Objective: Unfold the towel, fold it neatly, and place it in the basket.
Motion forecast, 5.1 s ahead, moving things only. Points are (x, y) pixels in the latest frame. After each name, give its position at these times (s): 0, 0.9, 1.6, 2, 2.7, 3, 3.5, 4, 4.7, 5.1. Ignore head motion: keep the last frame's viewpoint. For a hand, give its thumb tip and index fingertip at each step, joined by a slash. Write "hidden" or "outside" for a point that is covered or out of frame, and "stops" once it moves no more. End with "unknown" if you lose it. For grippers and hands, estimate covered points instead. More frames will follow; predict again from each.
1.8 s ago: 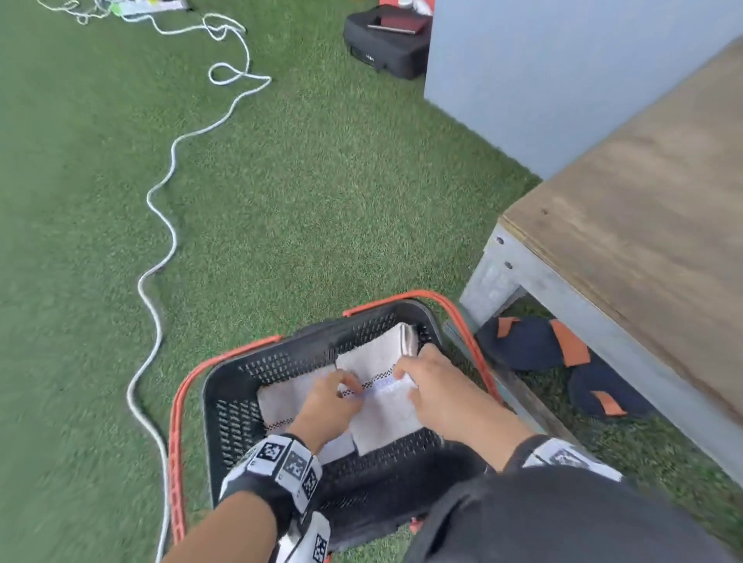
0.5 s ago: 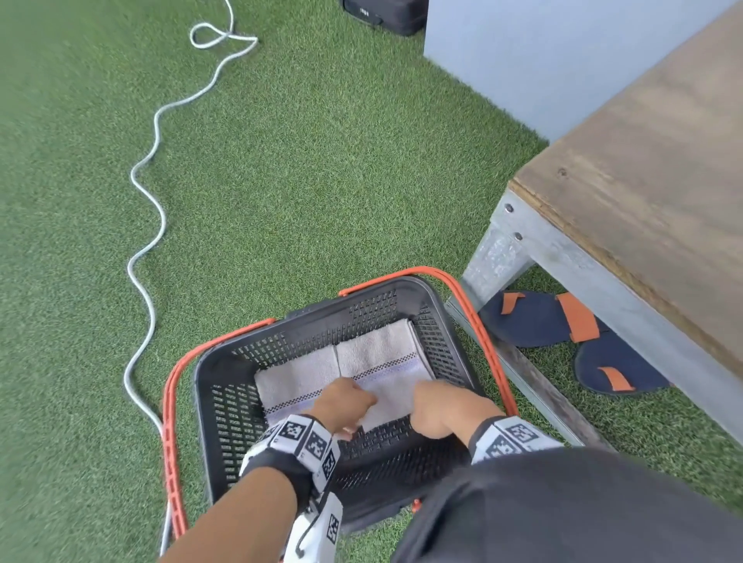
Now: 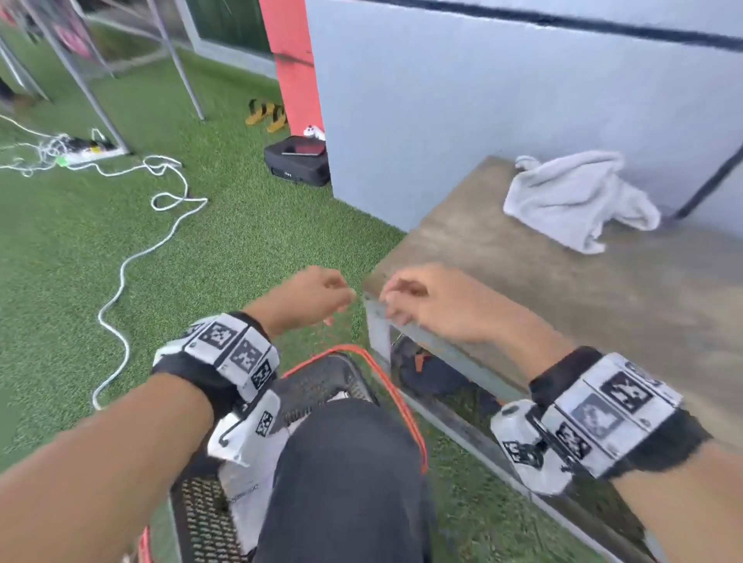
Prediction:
grey hand towel with checkered stripe: (577, 200) (628, 191) outside outside hidden outside outside outside outside outside
left hand: (355, 293)/(352, 304) (555, 244)/(551, 225) outside outside unknown
right hand: (384, 299)/(382, 308) (652, 226)/(633, 232) outside outside unknown

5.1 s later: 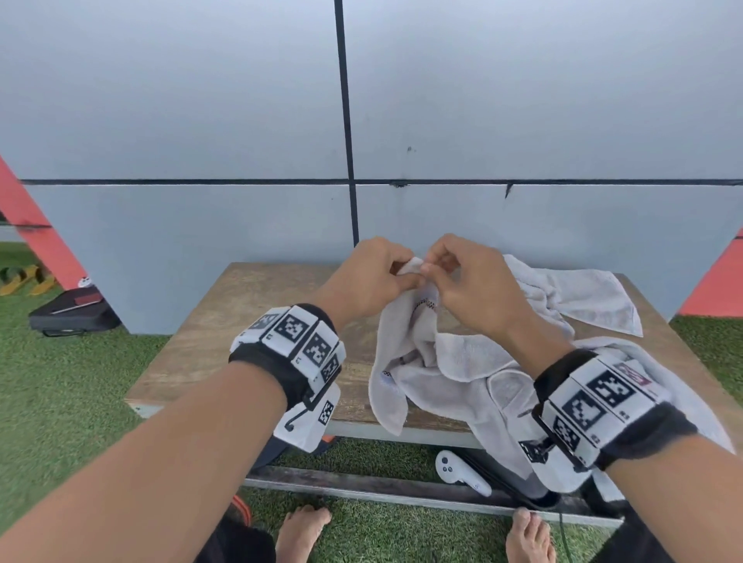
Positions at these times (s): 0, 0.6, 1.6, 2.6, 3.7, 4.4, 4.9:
grey hand towel with checkered stripe: (443, 371) (445, 366) (470, 378) (403, 254) (386, 215) (391, 284) (401, 302)
left hand: (418, 281)/(399, 289) (421, 298)/(389, 308) (412, 311)/(405, 325) (393, 254)/(397, 255) (320, 178)/(324, 183) (308, 302)/(311, 307) (297, 284)/(289, 298)
right hand: (417, 268)/(421, 266) (441, 271)/(443, 273) (523, 338)/(519, 339) (420, 236)/(419, 241) (453, 183)/(453, 184) (478, 301)/(472, 302) (510, 290)/(511, 299)

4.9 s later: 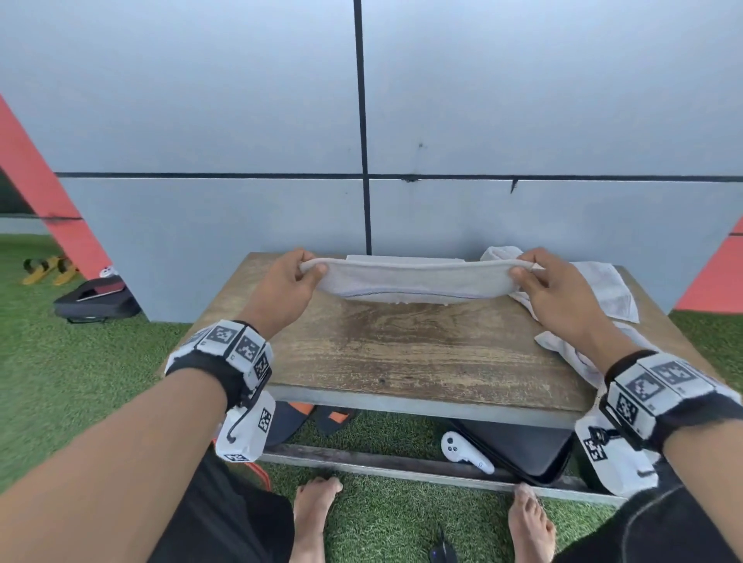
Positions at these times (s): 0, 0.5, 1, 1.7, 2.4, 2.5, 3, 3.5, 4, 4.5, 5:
grey hand towel with checkered stripe: (416, 280) (416, 355) (411, 333) (407, 344) (410, 330) (410, 332) (406, 329) stops
left hand: (324, 263)/(317, 276) (325, 318)/(315, 331) (336, 269)/(330, 277) (347, 279)/(339, 277) (420, 301)/(415, 293) (418, 304)/(416, 299) (403, 291)/(405, 292) (402, 291)/(398, 289) (399, 293)/(397, 290) (408, 296)/(407, 294) (419, 295)/(406, 296)
right hand: (513, 271)/(515, 278) (508, 318)/(519, 328) (479, 270)/(486, 278) (449, 282)/(449, 281) (422, 296)/(422, 283) (422, 303)/(421, 286) (414, 285)/(406, 282) (411, 286)/(405, 284) (408, 291)/(406, 291) (402, 295)/(412, 294) (417, 285)/(421, 289)

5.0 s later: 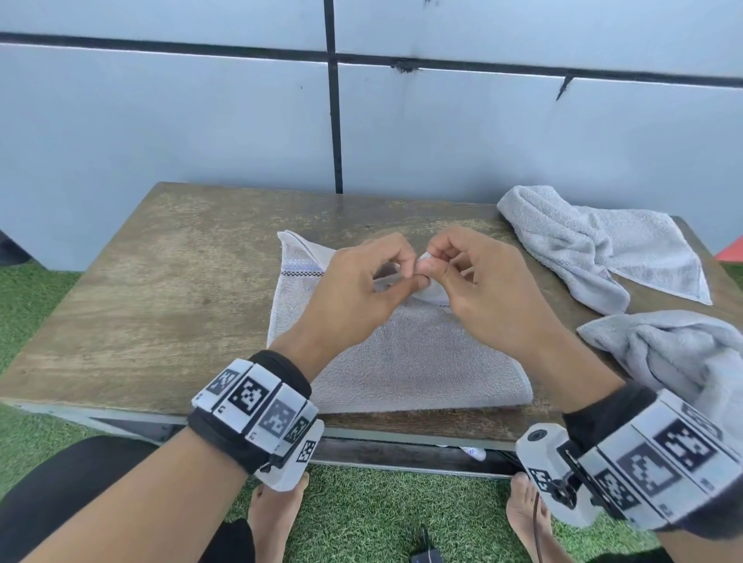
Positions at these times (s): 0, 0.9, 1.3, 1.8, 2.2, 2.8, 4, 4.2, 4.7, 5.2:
grey hand towel with checkered stripe: (398, 342) (398, 342) (401, 333) (403, 319) (411, 310) (403, 136) (385, 333) (384, 336) (386, 345) (410, 260)
left hand: (423, 279)/(401, 281) (420, 278)/(416, 277) (404, 286)/(393, 295) (287, 260)/(278, 268) (240, 198)/(254, 204) outside (269, 286)/(261, 303) (276, 289)/(267, 305) (283, 305)/(273, 303) (279, 221)/(264, 220)
right hand: (421, 264)/(429, 271) (422, 268)/(426, 271) (450, 249)/(449, 254) (531, 211)/(526, 218) (595, 156)/(598, 174) outside (484, 275)/(493, 291) (477, 282)/(487, 298) (473, 294)/(478, 295) (548, 227)/(550, 223)

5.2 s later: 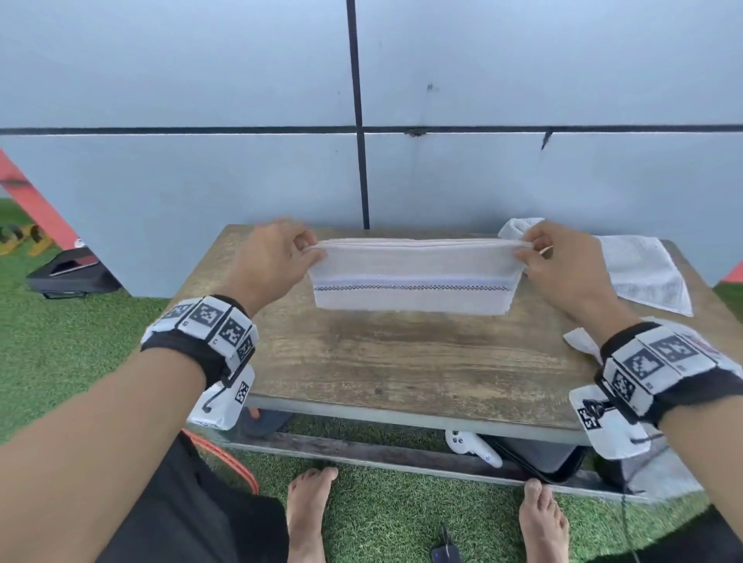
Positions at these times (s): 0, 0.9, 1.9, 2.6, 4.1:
grey hand towel with checkered stripe: (414, 276) (420, 345) (419, 346) (420, 347) (418, 352)
left hand: (322, 250)/(312, 250) (329, 354)/(311, 370) (416, 334)/(415, 308) (406, 331)/(402, 301) (346, 408)/(373, 359)
right hand: (519, 251)/(522, 247) (518, 364)/(538, 380) (423, 339)/(426, 310) (438, 336)/(448, 305) (453, 408)/(438, 348)

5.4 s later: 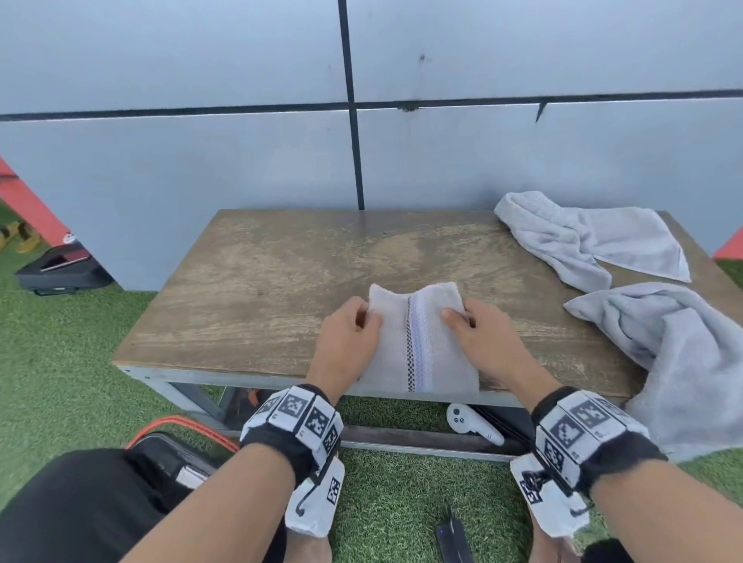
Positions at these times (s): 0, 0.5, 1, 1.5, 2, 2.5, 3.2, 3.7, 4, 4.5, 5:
grey hand towel with checkered stripe: (418, 340) (420, 340) (421, 340) (411, 354) (401, 357) (397, 345) (214, 265) (61, 422) (113, 505) outside outside
left hand: (377, 311)/(370, 329) (374, 311)/(369, 331) (384, 315)/(394, 290) (364, 336)/(353, 331) (410, 343)/(407, 306) (404, 329)/(389, 297) (152, 251)/(179, 255) outside/(11, 419) (86, 526)/(78, 528) outside outside
right hand: (444, 309)/(454, 331) (453, 307)/(465, 330) (447, 305)/(463, 327) (458, 307)/(469, 332) (463, 325)/(477, 345) (424, 324)/(437, 328) (247, 195)/(247, 189) (91, 373)/(53, 350) (121, 464)/(88, 447) (127, 544)/(113, 557) outside/(118, 562)

